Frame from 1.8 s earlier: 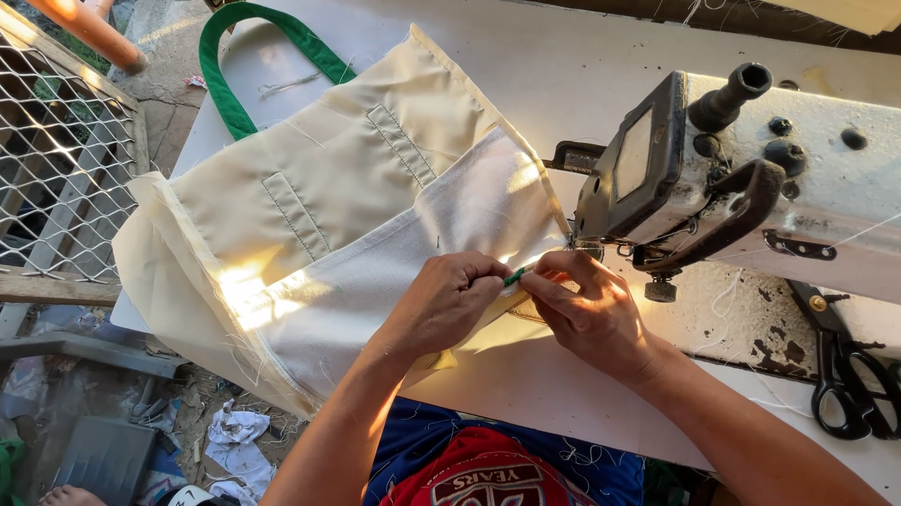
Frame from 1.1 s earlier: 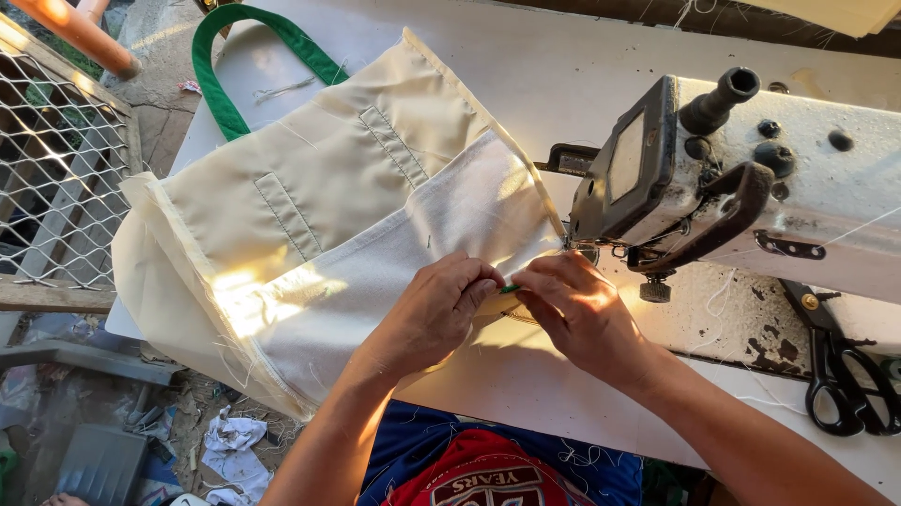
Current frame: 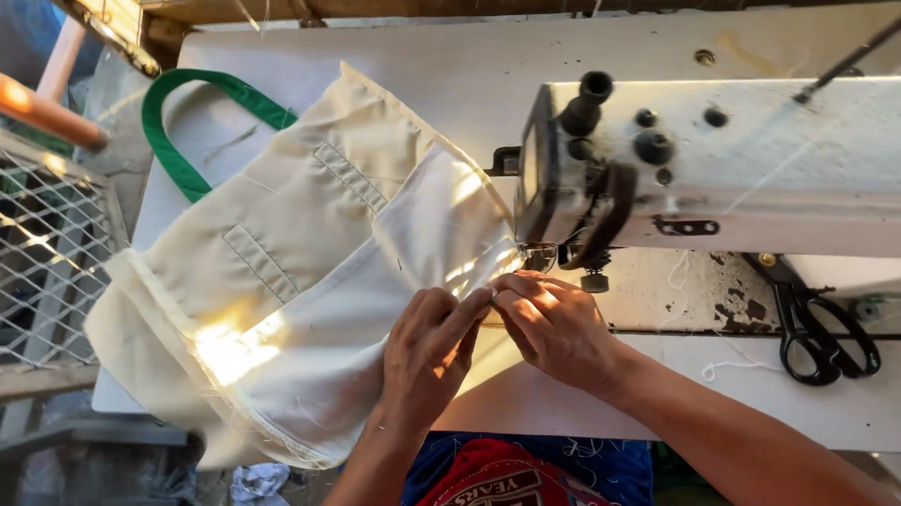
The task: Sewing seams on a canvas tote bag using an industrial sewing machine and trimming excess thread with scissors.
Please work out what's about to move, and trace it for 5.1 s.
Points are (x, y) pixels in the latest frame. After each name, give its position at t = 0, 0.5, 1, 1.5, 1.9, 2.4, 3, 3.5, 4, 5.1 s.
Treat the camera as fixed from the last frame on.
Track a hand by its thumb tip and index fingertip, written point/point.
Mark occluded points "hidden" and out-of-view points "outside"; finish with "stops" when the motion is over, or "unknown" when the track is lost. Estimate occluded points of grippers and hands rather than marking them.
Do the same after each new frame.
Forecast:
cream canvas tote bag with green handles: (317, 274) (326, 248) (318, 232) (330, 221) (331, 218) (342, 222) (344, 227) (322, 224) (246, 249) (293, 288)
black tailor's scissors: (794, 298) (800, 303) (769, 359) (577, 267) (568, 256) (569, 261) (585, 254) (614, 310) (496, 349) (664, 386)
small green fabric scrap: hidden (481, 274) (469, 262) (463, 256) (457, 250) (462, 259) (471, 257) (419, 274) (214, 362) (214, 362)
left hand: (475, 315)/(487, 287) (472, 287)/(482, 275) (457, 264)/(472, 258) (448, 273)/(471, 271) (457, 259)/(464, 261) (473, 276)/(474, 263) (469, 274)/(473, 272) (445, 284)/(457, 272) (268, 373)/(253, 354) (383, 435)/(393, 426)
right hand: (500, 303)/(494, 297) (820, 357)/(803, 316) (746, 379)/(780, 361) (594, 319)/(634, 270) (592, 316)/(639, 276) (603, 321)/(678, 301) (607, 296)/(665, 271) (635, 312)/(653, 291) (514, 383)/(519, 364) (694, 396)/(680, 362)

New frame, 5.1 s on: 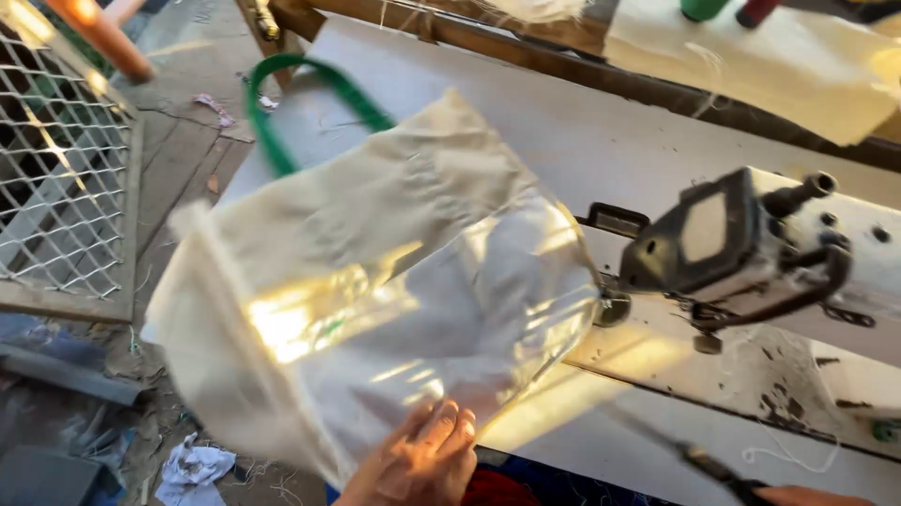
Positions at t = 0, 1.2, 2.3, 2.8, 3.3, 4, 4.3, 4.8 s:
cream canvas tote bag with green handles: (394, 281) (404, 298) (391, 284) (393, 278) (391, 273) (399, 271) (400, 298) (428, 330)
black tailor's scissors: (711, 467) (821, 395) stops
left hand: (458, 450)/(460, 443) (549, 360)/(554, 359) (527, 369)/(528, 376) (520, 364)/(529, 362) (545, 363)/(538, 355) (533, 356)/(518, 377) (544, 373)/(543, 388) (567, 333)/(594, 317)
right hand: (728, 484)/(714, 448) (584, 342)/(571, 333) (557, 486)/(570, 491) (581, 340)/(571, 326) (579, 337)/(570, 327) (560, 331)/(559, 332) (559, 369)/(555, 355) (604, 385)/(584, 365)

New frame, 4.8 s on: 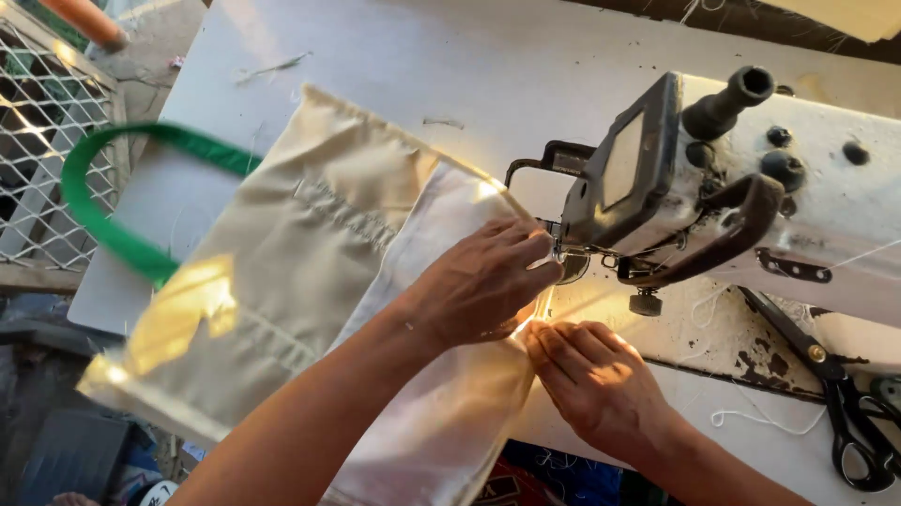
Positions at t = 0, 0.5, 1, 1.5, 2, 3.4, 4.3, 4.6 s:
cream canvas tote bag with green handles: (352, 302) (361, 319) (366, 319) (365, 326) (386, 313) (389, 311) (381, 309) (384, 304)
left hand: (519, 297)/(544, 279) (529, 273)/(523, 284) (524, 293)/(519, 286) (525, 286)/(501, 275) (520, 295)/(556, 280) (505, 318)/(535, 320) (506, 321)/(541, 315) (511, 325)/(553, 317)
right hand: (549, 357)/(529, 334) (568, 361)/(541, 336) (575, 372)/(549, 340) (567, 362)/(551, 333) (567, 371)/(550, 344) (564, 380)/(544, 349) (547, 385)/(538, 355) (551, 380)/(542, 355)

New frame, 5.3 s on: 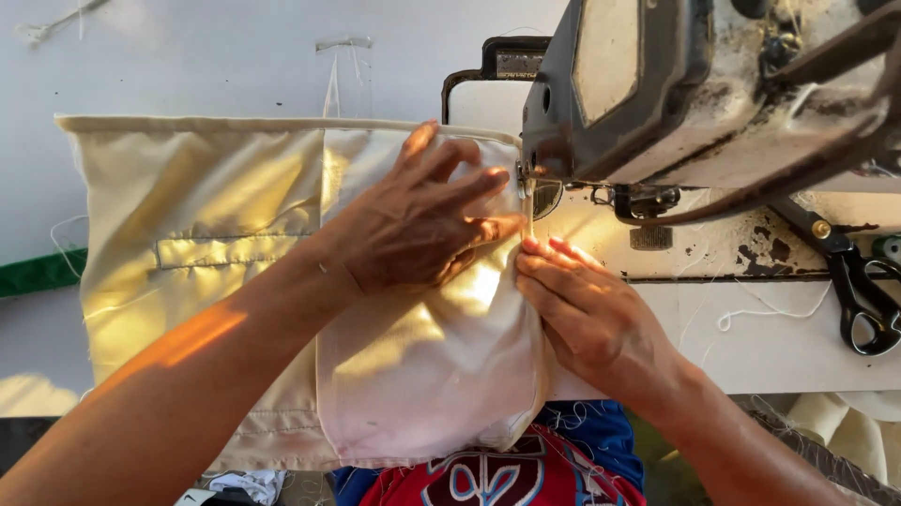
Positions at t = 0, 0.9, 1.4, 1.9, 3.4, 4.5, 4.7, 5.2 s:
cream canvas tote bag with green handles: (317, 295) (295, 303) (330, 259) (268, 255) (249, 186) (239, 193) (234, 185) (243, 173)
left hand: (492, 247)/(519, 223) outside/(88, 480) outside (276, 380)/(256, 247) (397, 348)/(398, 351) (385, 358)/(384, 336) (381, 361)/(384, 349) (395, 340)/(390, 346)
right hand: (532, 301)/(517, 279) (526, 261)/(525, 267) (555, 223)/(534, 213) (520, 234)/(511, 239) (466, 394)/(458, 388) (444, 297)/(416, 300) (438, 295)/(413, 299) (427, 304)/(423, 299)

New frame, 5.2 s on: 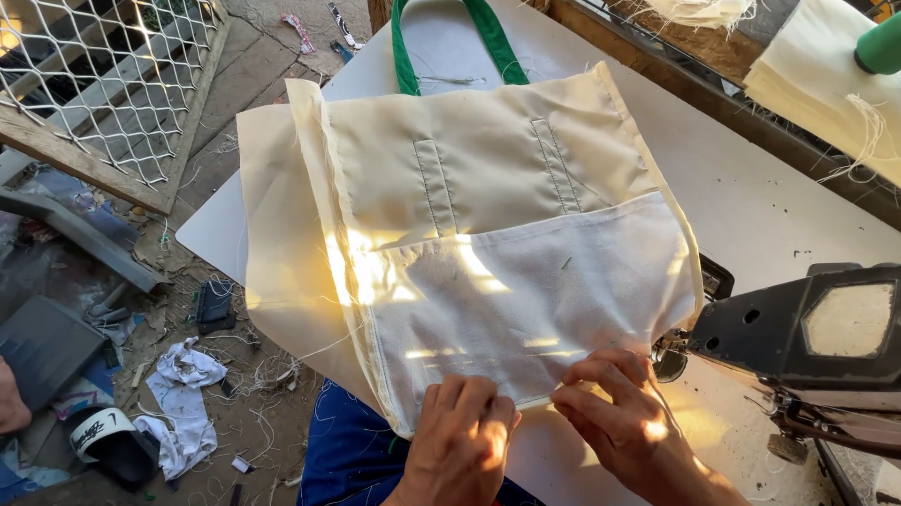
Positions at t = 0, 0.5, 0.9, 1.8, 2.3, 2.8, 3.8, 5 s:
cream canvas tote bag with green handles: (490, 233) (487, 234) (482, 238) (463, 359) (469, 383) (475, 377) (504, 322) (517, 283)
left hand: (509, 412)/(502, 414) (511, 404)/(490, 411) (505, 411)/(495, 402) (593, 465)/(608, 468) (598, 448)/(631, 440) (605, 458)/(651, 458) (593, 429)/(648, 427) (627, 352)/(691, 304)
right hand: (563, 402)/(559, 396) (552, 388)/(562, 396) (555, 393)/(561, 390) outside outside outside outside/(610, 478) (647, 453)/(631, 424)

